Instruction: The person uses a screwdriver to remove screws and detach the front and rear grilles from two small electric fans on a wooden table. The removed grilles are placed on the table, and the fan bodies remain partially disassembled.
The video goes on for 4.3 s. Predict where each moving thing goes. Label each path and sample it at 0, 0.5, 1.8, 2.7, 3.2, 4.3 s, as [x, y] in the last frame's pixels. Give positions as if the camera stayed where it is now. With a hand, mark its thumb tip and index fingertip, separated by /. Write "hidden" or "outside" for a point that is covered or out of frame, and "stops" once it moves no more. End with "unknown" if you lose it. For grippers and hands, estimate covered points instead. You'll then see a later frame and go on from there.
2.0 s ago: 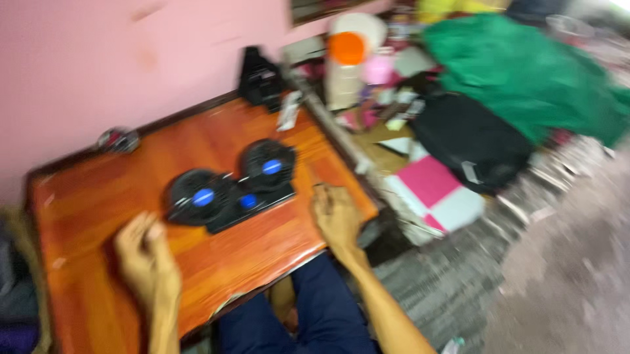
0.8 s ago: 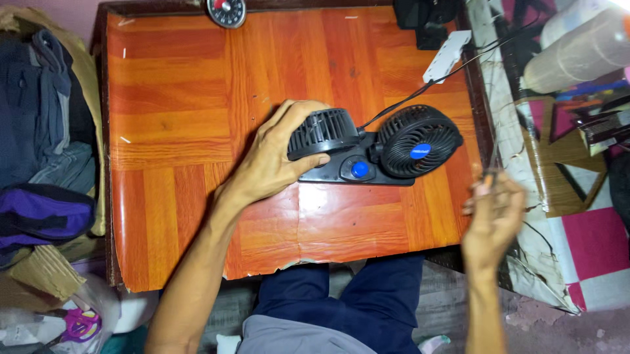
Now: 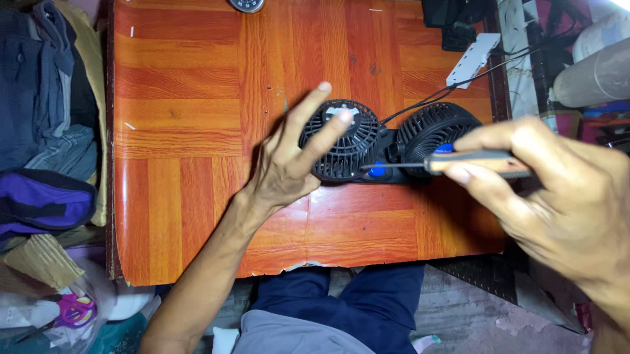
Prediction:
black dual-head electric fan: [384, 148] [371, 149] [369, 162] [375, 145] [377, 143] [383, 135]
orange and gray screwdriver: [438, 164] [408, 143] [377, 158] [374, 150] [358, 152] [356, 112]
left hand: [313, 150]/[346, 115] [317, 152]/[338, 113] [332, 134]/[338, 93] [295, 142]/[331, 86] [297, 137]/[326, 81] [294, 131]/[329, 87]
right hand: [460, 166]/[470, 145] [397, 155]/[419, 137] [362, 134]/[415, 121] [372, 134]/[388, 111] [332, 136]/[363, 105] [347, 95]/[358, 73]

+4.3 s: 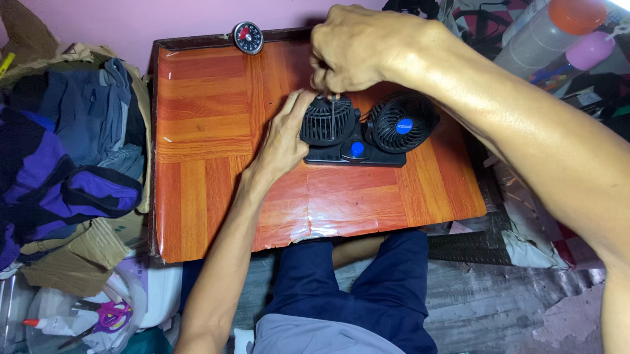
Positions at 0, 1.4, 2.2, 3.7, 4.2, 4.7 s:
orange and gray screwdriver: [333, 98] [337, 91] [329, 94] [335, 98] [349, 107] [350, 94]
left hand: [296, 133]/[317, 93] [297, 134]/[314, 84] [298, 133]/[312, 85] [298, 133]/[313, 93] [325, 144]/[308, 78] [338, 154]/[332, 93]
right hand: [325, 85]/[331, 76] [316, 70]/[340, 61] [316, 96]/[322, 77] [332, 89]/[344, 68] [371, 95]/[352, 94] [348, 75]/[357, 65]

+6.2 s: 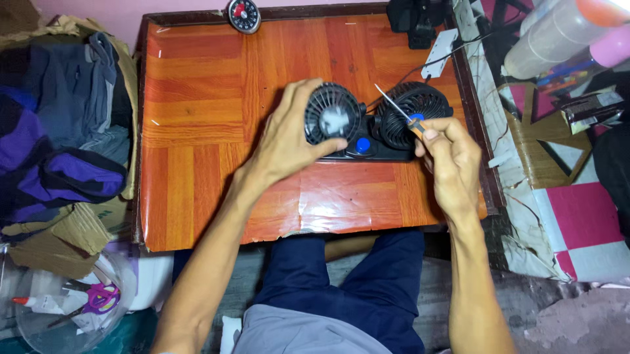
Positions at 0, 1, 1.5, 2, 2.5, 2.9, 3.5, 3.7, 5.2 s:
black dual-head electric fan: [368, 124] [368, 125] [377, 130] [375, 131] [372, 131] [373, 130] [367, 136] [364, 138] [372, 129]
orange and gray screwdriver: [415, 126] [391, 133] [445, 136] [441, 132] [464, 88] [464, 106] [359, 191] [348, 186] [342, 181]
round black spiral fan grille: hidden hidden hidden hidden hidden hidden [327, 138] [329, 143] [347, 145]
left hand: [341, 147]/[317, 81] [318, 125]/[312, 100] [347, 138]/[328, 81] [300, 107]/[317, 88] [327, 144]/[318, 91] [330, 116]/[312, 76] [322, 91]/[334, 110] [319, 97]/[332, 116] [312, 101]/[327, 106]
right hand: [430, 132]/[419, 131] [405, 138]/[416, 134] [422, 142]/[431, 138] [416, 137]/[425, 132] [471, 95]/[470, 89] [463, 114]/[456, 111] [363, 201]/[362, 190] [357, 192]/[359, 174] [339, 144]/[370, 132]

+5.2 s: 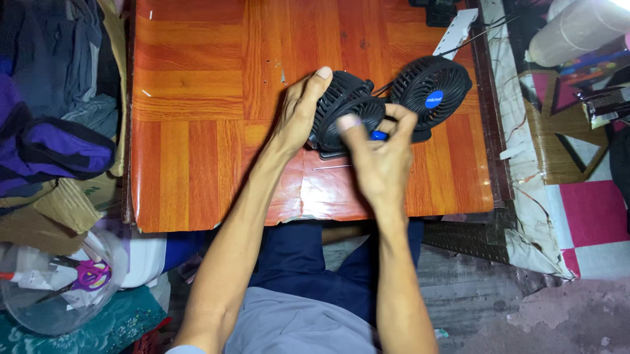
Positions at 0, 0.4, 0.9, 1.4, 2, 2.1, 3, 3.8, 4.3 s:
orange and gray screwdriver: [345, 166] [345, 166] [345, 166] [345, 166] [368, 163] [371, 162] [464, 176] [514, 170] [545, 135]
round black spiral fan grille: [354, 123] [353, 127] [358, 142] [289, 173] [288, 156] stops
left hand: [320, 71]/[336, 77] [321, 67]/[338, 91] [325, 66]/[343, 90] [304, 85]/[305, 78] [320, 106]/[306, 72] [318, 103]/[306, 71] [423, 107]/[408, 44] [407, 104]/[431, 87] [391, 109]/[448, 85]
right hand: [347, 121]/[381, 109] [376, 136]/[382, 122] [385, 147]/[389, 133] [310, 192]/[309, 182] [380, 162]/[379, 152] [388, 168]/[393, 155] [452, 187]/[460, 174] [479, 161]/[480, 157] [527, 142]/[535, 128]

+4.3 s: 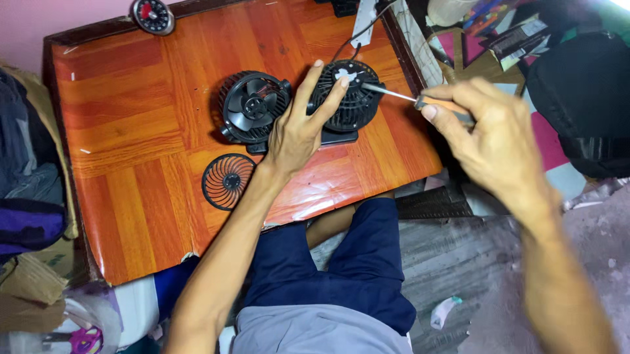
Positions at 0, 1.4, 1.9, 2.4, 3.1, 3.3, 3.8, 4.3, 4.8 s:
orange and gray screwdriver: [425, 101] [363, 74] [346, 95] [350, 90] [349, 98] [342, 97] [346, 88] [350, 101] [355, 95]
left hand: [315, 111]/[348, 76] [338, 124]/[314, 66] stops
right hand: [426, 109]/[432, 94] [347, 77]/[362, 65] [348, 82]/[347, 73] [347, 67]/[344, 54] [338, 70]/[366, 58] [342, 95]/[316, 75] [347, 92]/[331, 76] [343, 80]/[372, 70] [351, 70]/[362, 62]

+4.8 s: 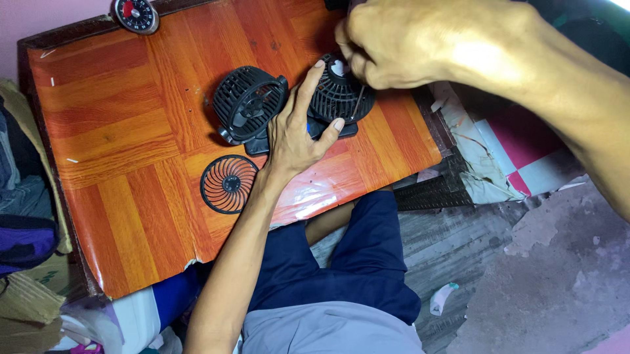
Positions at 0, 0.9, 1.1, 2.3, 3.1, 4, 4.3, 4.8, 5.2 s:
black dual-head electric fan: [293, 105] [296, 105] [293, 105] [297, 104] [305, 108] [305, 107] [303, 107] [316, 101] [313, 102]
orange and gray screwdriver: [362, 90] [358, 86] [358, 95] [396, 77] [473, 88] [436, 73] [425, 86] [413, 109] [409, 114]
left hand: [342, 120]/[316, 62] [343, 121]/[316, 64] [341, 120]/[316, 62] [337, 102]/[298, 55] [353, 136]/[333, 66] [350, 121]/[325, 61] [350, 130]/[325, 68] [374, 113]/[359, 19] [375, 102]/[368, 56]
right hand: [359, 65]/[369, 57] [368, 91]/[343, 73] [359, 77]/[375, 54] [394, 88]/[407, 70] [469, 100]/[483, 71] [432, 76]/[444, 65] [422, 92]/[434, 82] [411, 114]/[421, 102] [410, 115]/[412, 110]

